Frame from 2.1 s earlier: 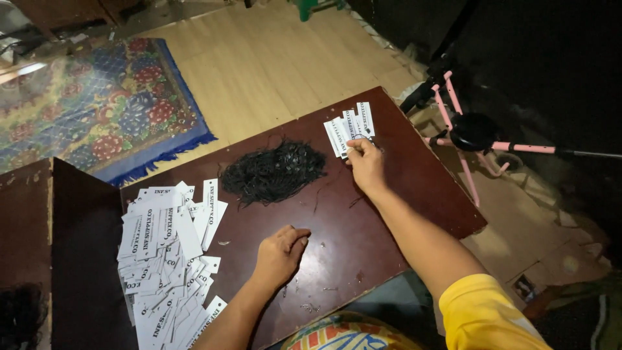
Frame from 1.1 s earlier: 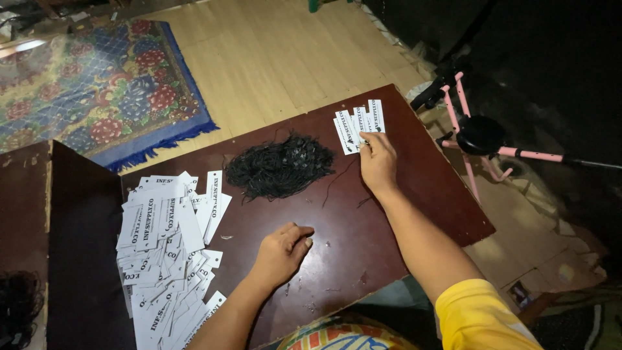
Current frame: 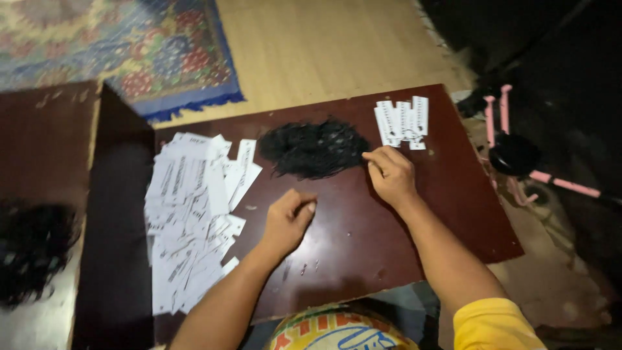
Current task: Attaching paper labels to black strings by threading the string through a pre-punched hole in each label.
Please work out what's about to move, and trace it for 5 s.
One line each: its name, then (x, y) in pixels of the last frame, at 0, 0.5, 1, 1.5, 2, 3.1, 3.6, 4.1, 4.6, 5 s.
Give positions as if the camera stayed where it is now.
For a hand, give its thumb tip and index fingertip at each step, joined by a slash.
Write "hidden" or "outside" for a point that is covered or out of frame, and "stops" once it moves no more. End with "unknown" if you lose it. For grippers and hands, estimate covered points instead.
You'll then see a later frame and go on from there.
thin black string: hidden hidden hidden hidden hidden (342, 168) (331, 179) (317, 194) (310, 188) (314, 195)
left hand: (312, 207)/(316, 199) (307, 200)/(308, 188) (308, 201)/(308, 189) (308, 202)/(308, 190) (318, 206)/(322, 194) (319, 146)/(312, 149) (307, 178)/(303, 179) (322, 196)/(318, 173) (305, 190)/(308, 181) (316, 195)/(315, 177)
right hand: (373, 160)/(362, 158) (359, 167)/(358, 160) (364, 168)/(366, 163) (367, 165)/(369, 165) (353, 170)/(352, 167) (371, 177)/(363, 178) (358, 176)/(351, 175) (324, 208)/(313, 186) (319, 189)/(317, 194) (314, 203)/(311, 185)

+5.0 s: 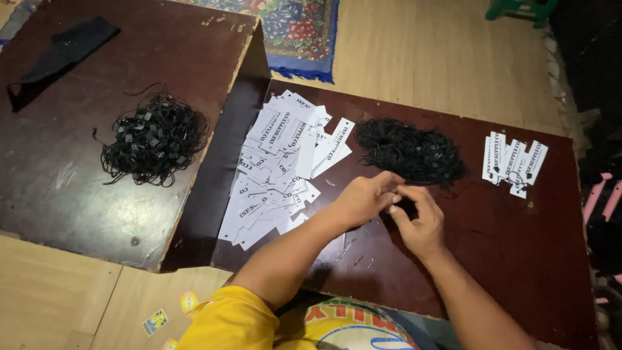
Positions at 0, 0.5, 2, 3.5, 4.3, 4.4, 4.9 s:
white printed paper label: (306, 154) (306, 154) (306, 154) (312, 144) (375, 184) (373, 186) (372, 141)
thin black string: (397, 197) (393, 200) (394, 200) (387, 208) (391, 191) (387, 193) (351, 216)
left hand: (397, 198)/(403, 180) (398, 199)/(406, 182) (391, 196)/(388, 201) (322, 169)/(323, 155) (375, 193)/(375, 181) (371, 191)/(374, 180) (371, 145)/(377, 137)
right hand: (394, 205)/(399, 187) (394, 202)/(391, 205) (395, 202)/(395, 202) (389, 202)/(387, 206) (395, 184)/(396, 189) (392, 188)/(391, 193) (351, 224)/(352, 227)

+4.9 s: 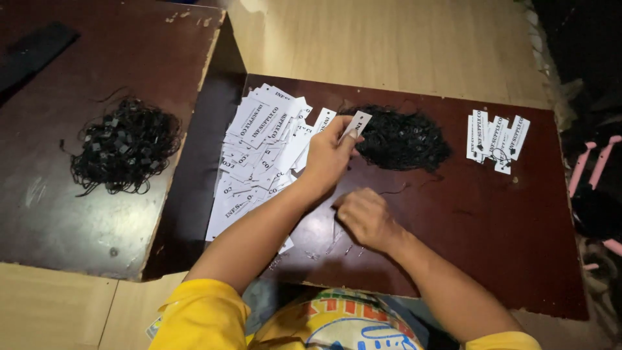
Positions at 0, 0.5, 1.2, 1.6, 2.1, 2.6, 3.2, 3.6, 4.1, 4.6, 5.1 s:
white printed paper label: (354, 129) (352, 134) (369, 176) (364, 185) (361, 194) (353, 197) (373, 154) (388, 143) (429, 126) (502, 130) (521, 142)
thin black string: (337, 207) (324, 223) (369, 197) (368, 198) (367, 195) (365, 195) (355, 158) (363, 160) (427, 166) (490, 174) (493, 181)
left hand: (353, 134)/(358, 124) (348, 136)/(358, 125) (373, 178)/(381, 160) (374, 180)/(380, 166) (368, 172)/(371, 173) (369, 168)/(366, 178) (326, 142)/(327, 148) (304, 131)/(303, 137) (357, 162)/(357, 165) (383, 201)/(385, 200) (384, 199)/(384, 197)
right hand: (338, 215)/(340, 217) (317, 228)/(320, 233) (385, 166)/(384, 172) (383, 167)/(383, 174) (374, 173)/(373, 177) (369, 177)/(365, 168) (392, 163)/(392, 162) (401, 158)/(403, 155) (435, 150)/(442, 144) (506, 154)/(514, 144) (520, 161)/(525, 158)

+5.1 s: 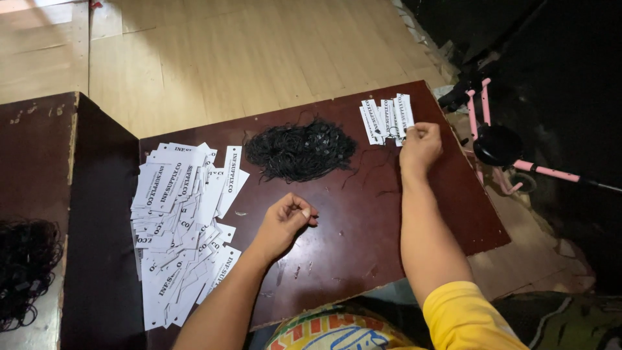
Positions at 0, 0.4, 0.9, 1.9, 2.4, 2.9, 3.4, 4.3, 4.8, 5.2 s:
thin black string: hidden hidden hidden hidden hidden (346, 165) (315, 189) (296, 177) (300, 193) (294, 196)
left hand: (309, 211)/(310, 209) (305, 208)/(305, 205) (273, 193)/(270, 192) (277, 195)/(273, 195) (278, 195)/(274, 194) (277, 195)/(275, 193) (310, 208)/(319, 197) (250, 183)/(248, 182) (263, 187)/(265, 183) (296, 201)/(293, 184)
right hand: (414, 131)/(417, 128) (409, 127)/(409, 121) (357, 161)/(357, 160) (356, 173)/(355, 168) (355, 171)/(355, 173) (349, 164)/(351, 162) (318, 189)/(317, 182) (342, 172)/(335, 169) (339, 182)/(333, 181) (296, 199)/(288, 189)

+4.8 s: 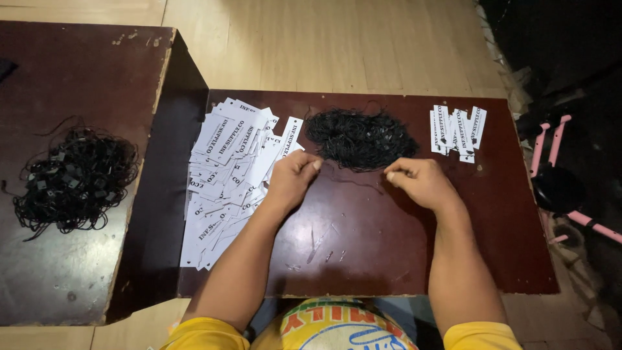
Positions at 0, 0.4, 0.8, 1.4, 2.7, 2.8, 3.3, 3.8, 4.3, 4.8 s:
white printed paper label: hidden hidden hidden hidden (279, 159) (300, 162) (322, 168) (343, 190) (338, 204) (344, 209)
thin black string: (352, 181) (348, 182) (343, 189) (338, 188) (335, 191) (335, 191) (348, 183) (357, 176) (352, 180) (349, 179)
left hand: (318, 165)/(321, 162) (348, 187)/(349, 169) (344, 185)/(350, 162) (307, 154)/(305, 144) (285, 181)/(281, 161) (300, 181)/(303, 170) (327, 182)/(331, 176) (348, 176)/(350, 170) (346, 193)/(339, 174) (340, 183)/(347, 171)
right hand: (394, 181)/(388, 178) (350, 185)/(346, 173) (344, 191)/(343, 190) (342, 184)/(341, 188) (336, 189)/(335, 193) (336, 187)/(335, 191) (349, 176)/(349, 180) (358, 171)/(358, 176) (355, 174)/(355, 177) (351, 175)/(351, 181)

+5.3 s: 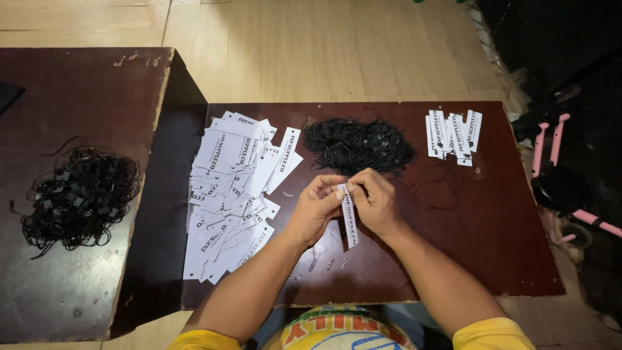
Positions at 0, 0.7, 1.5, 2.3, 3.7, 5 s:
white printed paper label: (348, 216) (329, 208) (333, 211) (332, 213) (328, 214) (315, 166)
thin black string: (347, 186) (346, 182) (342, 179) (341, 181) (329, 182) (336, 196)
left hand: (344, 192)/(342, 179) (331, 181)/(340, 182) (338, 184)/(341, 179) (339, 184)/(343, 185) (305, 169)/(311, 173) (316, 190)/(298, 178)
right hand: (351, 182)/(350, 186) (350, 182)/(349, 184) (347, 185)/(347, 187) (345, 188)/(345, 189) (345, 189)/(339, 184) (343, 194)/(343, 191)

